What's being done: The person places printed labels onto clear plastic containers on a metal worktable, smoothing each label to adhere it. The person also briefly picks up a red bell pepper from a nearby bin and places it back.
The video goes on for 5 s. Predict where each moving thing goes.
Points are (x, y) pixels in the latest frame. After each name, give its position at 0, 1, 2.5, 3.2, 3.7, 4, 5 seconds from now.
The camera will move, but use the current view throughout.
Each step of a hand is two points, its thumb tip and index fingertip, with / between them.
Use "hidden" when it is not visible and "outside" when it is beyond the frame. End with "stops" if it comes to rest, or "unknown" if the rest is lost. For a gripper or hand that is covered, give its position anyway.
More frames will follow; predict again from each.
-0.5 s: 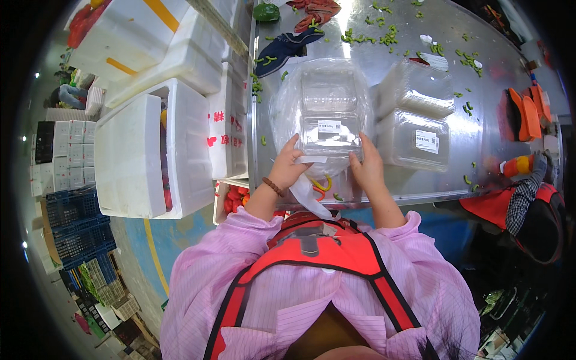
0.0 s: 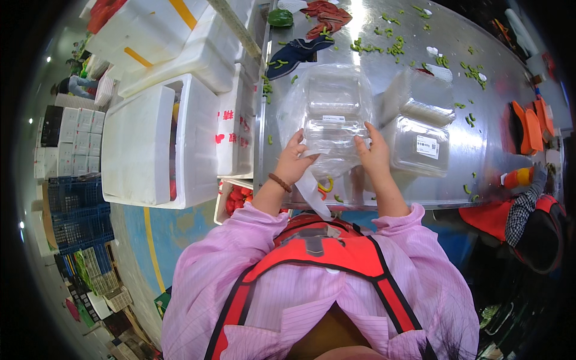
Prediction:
clear plastic clamshell container with label: (334, 117) (336, 116) (333, 115) (471, 77) (432, 134) (423, 120) (420, 118)
long white label backing strip: (309, 190) (321, 173) (317, 184) (310, 184) (311, 203) (313, 206) (319, 167)
left hand: (316, 156)/(316, 149) (318, 124)/(327, 131) (326, 153)/(325, 137) (323, 156)/(320, 138) (322, 170)/(318, 157) (324, 175)/(319, 162) (338, 155)/(335, 136)
right hand: (357, 139)/(367, 124) (347, 123)/(362, 112) (336, 116)/(336, 116) (517, 102)/(523, 100) (443, 171)/(445, 159) (433, 154)/(436, 134) (341, 131)/(334, 128)

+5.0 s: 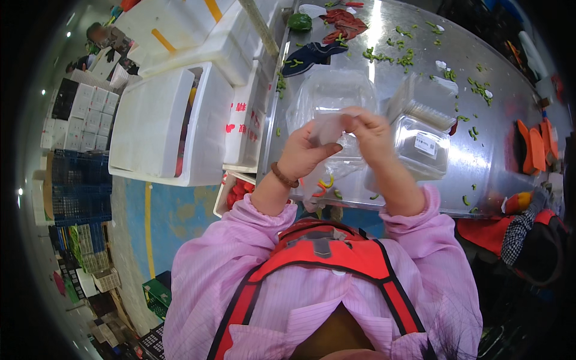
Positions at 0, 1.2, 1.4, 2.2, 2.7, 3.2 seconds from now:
long white label backing strip: (320, 153) (347, 196) (353, 200) (283, 78) (282, 117) (287, 153)
left hand: (338, 143)/(337, 126) (333, 182)/(330, 181) (286, 159)/(291, 155) (263, 129)/(258, 108) (310, 172)/(315, 154) (208, 140)/(179, 118)
right hand: (343, 121)/(336, 118) (342, 199)/(350, 169) (382, 225)/(385, 212) (406, 161)/(406, 149) (292, 167)/(292, 137) (309, 131)/(309, 122)

